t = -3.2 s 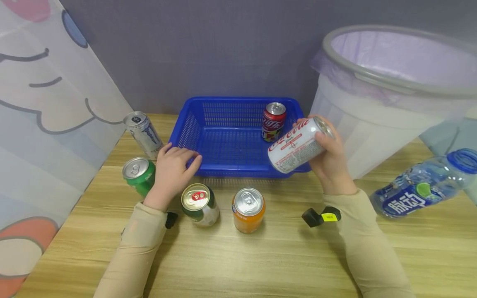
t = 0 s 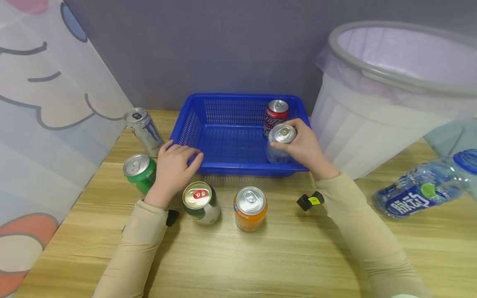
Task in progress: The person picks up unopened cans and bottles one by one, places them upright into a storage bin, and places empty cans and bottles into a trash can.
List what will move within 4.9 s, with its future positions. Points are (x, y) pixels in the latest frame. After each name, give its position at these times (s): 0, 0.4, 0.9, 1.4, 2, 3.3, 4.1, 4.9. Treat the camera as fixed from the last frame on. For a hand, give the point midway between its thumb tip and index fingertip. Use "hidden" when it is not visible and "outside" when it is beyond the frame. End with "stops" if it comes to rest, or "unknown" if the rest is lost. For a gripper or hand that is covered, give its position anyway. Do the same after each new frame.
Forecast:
right hand: (280, 136) (279, 138) (276, 141) (276, 140) (275, 132) (276, 130) (289, 137) (296, 164)

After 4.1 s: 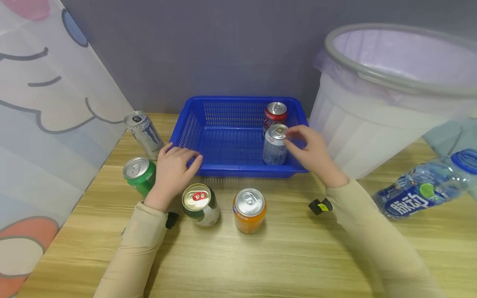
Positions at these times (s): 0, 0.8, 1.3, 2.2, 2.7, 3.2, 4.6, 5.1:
right hand: (287, 138) (295, 165) (298, 170) (287, 198) (280, 208) (278, 205) (267, 209) (262, 210)

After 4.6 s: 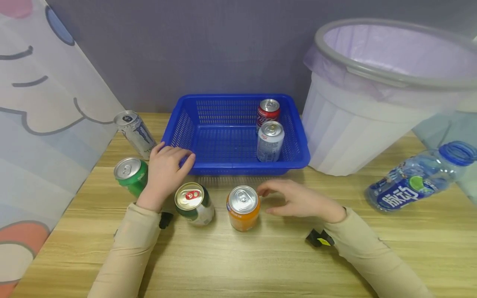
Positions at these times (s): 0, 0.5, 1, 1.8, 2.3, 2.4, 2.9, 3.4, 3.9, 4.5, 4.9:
right hand: (261, 206) (256, 207) (253, 207) (246, 210) (243, 210) (242, 210) (237, 211) (232, 211) stops

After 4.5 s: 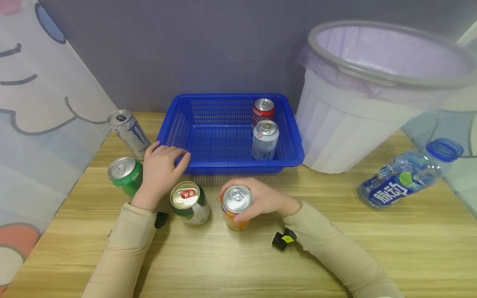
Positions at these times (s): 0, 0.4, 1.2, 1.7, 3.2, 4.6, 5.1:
orange soda can: (237, 208) (237, 207) (238, 204) (251, 192) (262, 184) (271, 174) (270, 174)
right hand: (225, 212) (225, 212) (227, 205) (240, 188) (254, 174) (263, 160) (262, 160)

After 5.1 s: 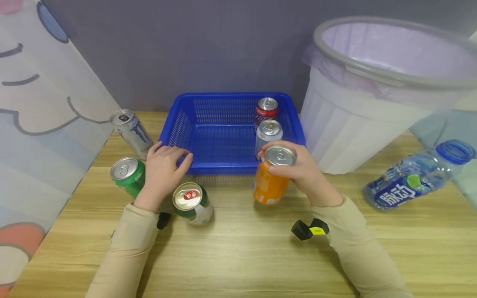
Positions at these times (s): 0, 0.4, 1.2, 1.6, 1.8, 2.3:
orange soda can: (274, 175) (277, 173) (281, 165) (276, 151) (268, 140) (260, 124)
right hand: (266, 162) (269, 160) (274, 151) (270, 130) (261, 118) (255, 100)

